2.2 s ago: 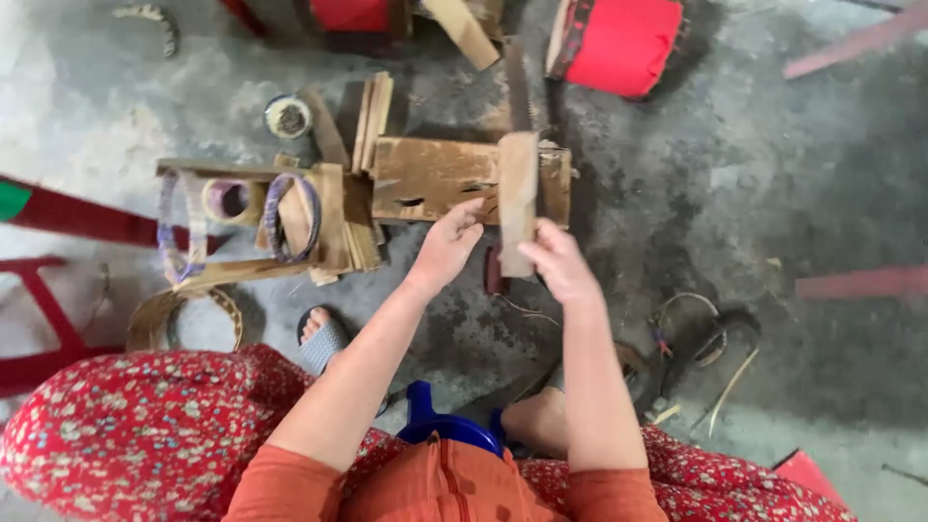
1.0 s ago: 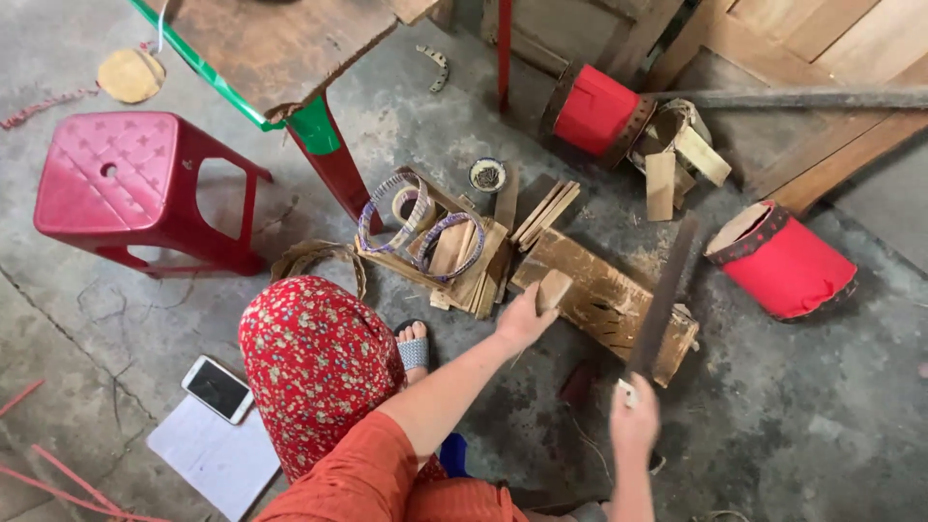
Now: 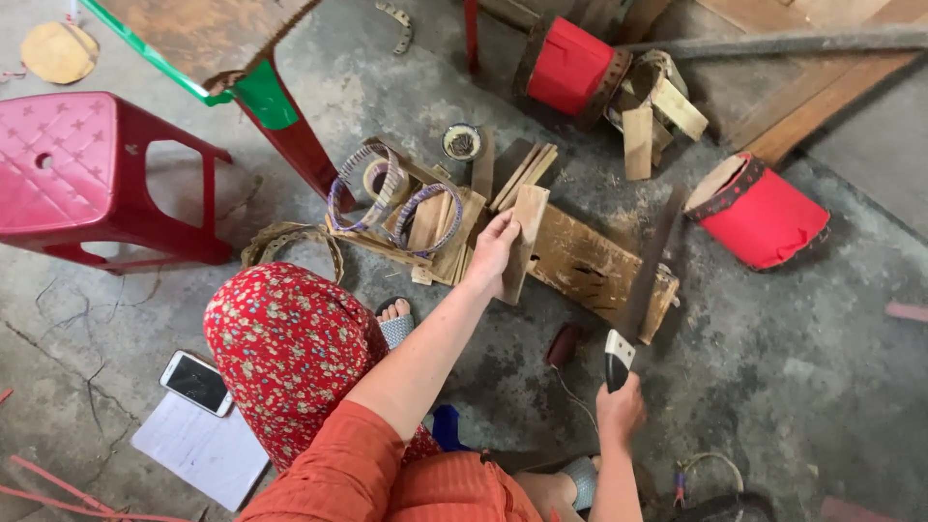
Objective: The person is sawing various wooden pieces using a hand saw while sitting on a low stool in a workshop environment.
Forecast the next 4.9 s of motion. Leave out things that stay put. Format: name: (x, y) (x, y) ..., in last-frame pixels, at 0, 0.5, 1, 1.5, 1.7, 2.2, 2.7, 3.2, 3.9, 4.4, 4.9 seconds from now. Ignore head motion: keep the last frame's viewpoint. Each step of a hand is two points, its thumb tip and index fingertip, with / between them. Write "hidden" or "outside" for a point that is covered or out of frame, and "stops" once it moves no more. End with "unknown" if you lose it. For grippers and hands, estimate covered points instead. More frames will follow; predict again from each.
short flat wooden slat: (523, 241) (556, 241) (581, 244) (600, 248) (593, 250) (572, 236) stops
hand saw with black handle: (639, 294) (671, 301) (712, 276) (697, 291) (673, 291) (628, 287) (622, 295) (651, 253) (697, 259) (708, 257) (688, 263)
frame of pale wooden slats: (652, 116) (652, 116) (652, 116) (652, 116) (652, 116) (652, 116) (652, 116) (652, 116) (653, 148) (674, 141) (577, 97)
left hand: (516, 223)/(523, 211) (549, 237)/(557, 225) (568, 243)/(576, 233) (592, 241)/(589, 236) (600, 242)/(593, 238) (594, 233)/(586, 225) (585, 231)/(584, 216) (634, 121)/(634, 95) (642, 146)/(625, 139) (662, 146)/(656, 148) (554, 111)/(550, 103)
right hand: (606, 383)/(627, 376) (637, 375)/(643, 383) (649, 372)/(654, 372) (648, 369)/(655, 371) (636, 368)/(641, 370) (604, 361)/(608, 360) (601, 371)/(606, 369) (618, 356)/(618, 354) (645, 349)/(647, 348) (654, 343)/(657, 339) (642, 347)/(646, 343)

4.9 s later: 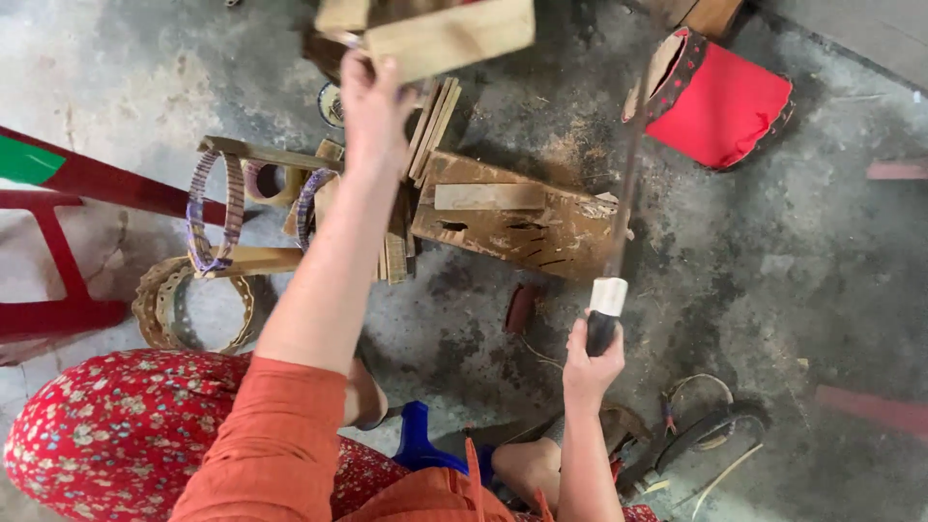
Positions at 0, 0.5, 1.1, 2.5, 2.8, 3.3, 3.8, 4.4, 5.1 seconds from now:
hand saw with black handle: (625, 203) (569, 202) (566, 186) (566, 186) (566, 186) (566, 186) (560, 207) (552, 240) (543, 219)
frame of pale wooden slats: (420, 32) (299, 20) (223, 20) (349, 41) (357, 95) (359, 93) (352, 101) stops
small bowl of nails: (332, 104) (332, 104) (332, 104) (574, 162) (713, 258) (711, 271) stops
left hand: (396, 61)/(389, 49) (201, 71)/(252, 41) (159, 11)/(164, 4) (311, 36)/(296, 23) (340, 110)/(332, 98) (378, 107)/(354, 70) (498, 214)/(507, 177) (507, 192)/(496, 177) (510, 176)/(500, 168)
right hand: (584, 322)/(589, 315) (552, 313)/(575, 297) (487, 197)/(493, 189) (590, 183)/(586, 189) (710, 278)/(705, 286) (706, 284)/(697, 291) (540, 305)/(575, 274) (549, 312)/(562, 308) (536, 317)/(549, 312)

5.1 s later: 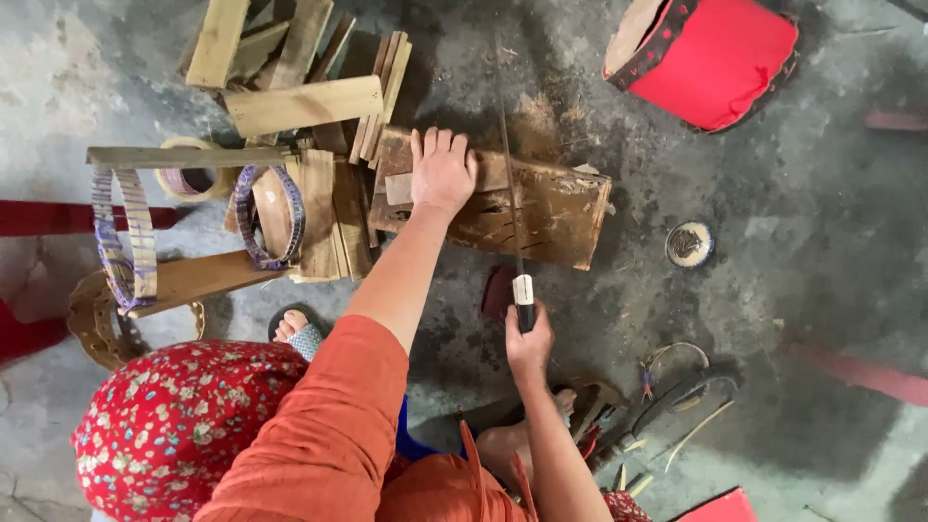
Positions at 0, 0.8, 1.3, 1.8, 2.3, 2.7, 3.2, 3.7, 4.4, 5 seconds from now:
hand saw with black handle: (513, 203) (505, 192) (516, 202) (510, 189) (510, 184) (510, 202) (517, 221) (516, 218) (512, 213) (511, 211)
right hand: (510, 311)/(524, 304) (506, 278)/(519, 273) (511, 310)/(521, 308) (505, 293)/(521, 289) (506, 289)/(520, 284) (506, 297)/(517, 294) (510, 320)/(520, 315) (511, 322)/(524, 315) (508, 307)/(520, 301) (505, 302)/(517, 295)

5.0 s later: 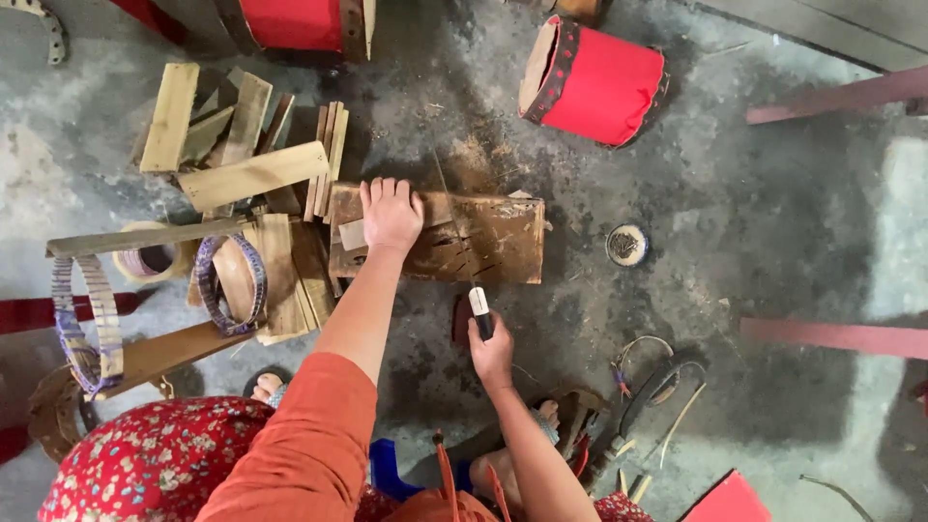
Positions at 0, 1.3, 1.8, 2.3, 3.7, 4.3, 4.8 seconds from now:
hand saw with black handle: (460, 236) (460, 244) (463, 250) (467, 263) (469, 257) (461, 248) (463, 238)
left hand: (416, 196)/(403, 190) (415, 192)/(402, 189) (415, 195)/(404, 191) (415, 195)/(404, 192) (417, 192)/(405, 189) (404, 221)/(396, 189) (398, 268)/(389, 227)
right hand: (469, 321)/(480, 313) (472, 327)/(484, 317) (476, 329)/(485, 322) (479, 346)/(486, 339) (480, 341)/(488, 337) (473, 320)/(483, 310) (476, 316)/(486, 303)

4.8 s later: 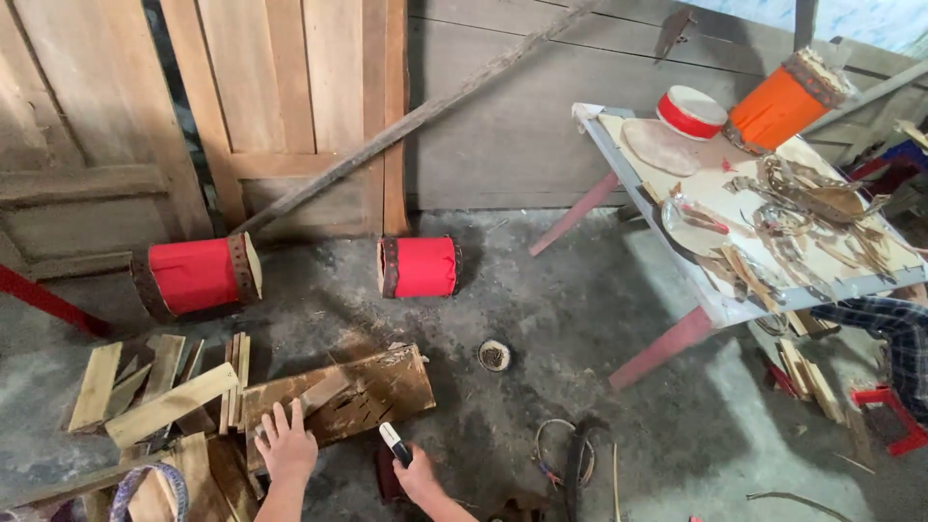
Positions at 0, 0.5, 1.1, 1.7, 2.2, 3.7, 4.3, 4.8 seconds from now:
left hand: (308, 432)/(294, 401) (320, 428)/(306, 405) (316, 391)/(298, 373) (305, 382)/(286, 370) (303, 384)/(287, 367) (308, 375)/(294, 373) stops
right hand: (393, 459)/(400, 446) (391, 460)/(396, 453) (394, 464)/(399, 455) (392, 472)/(398, 462) (390, 462)/(398, 452) (399, 470)/(404, 471) (390, 454)/(396, 454) (392, 460)/(399, 460)

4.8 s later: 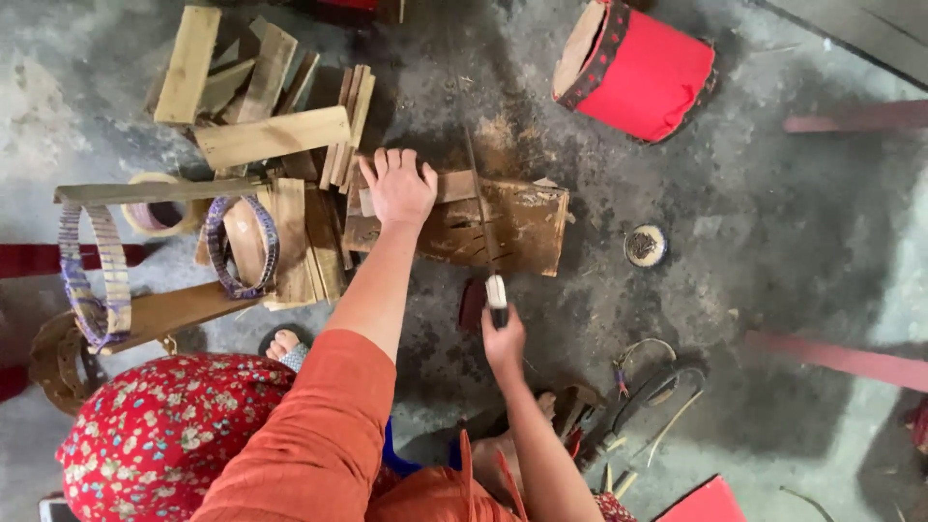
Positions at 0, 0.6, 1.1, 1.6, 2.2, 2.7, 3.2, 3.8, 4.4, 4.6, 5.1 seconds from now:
hand saw with black handle: (483, 218) (488, 252) (479, 218) (480, 203) (484, 215) (487, 240) (491, 259) (485, 249) (490, 262) (498, 261) (491, 270)
left hand: (425, 165)/(410, 156) (424, 167)/(409, 157) (422, 166)/(409, 156) (423, 166)/(409, 157) (423, 167)/(411, 158) (424, 167)/(412, 159) (426, 168)/(413, 159) (421, 159)/(412, 157) (441, 183)/(428, 162) (443, 201)/(430, 166) (441, 202)/(432, 168)
right hand: (484, 310)/(489, 310) (489, 331)/(492, 328) (485, 310)/(488, 313) (482, 296)/(489, 294) (483, 303)/(494, 306) (490, 322)/(493, 323) (496, 338)/(493, 339) (488, 328)/(490, 329) (493, 349)/(495, 349) stops

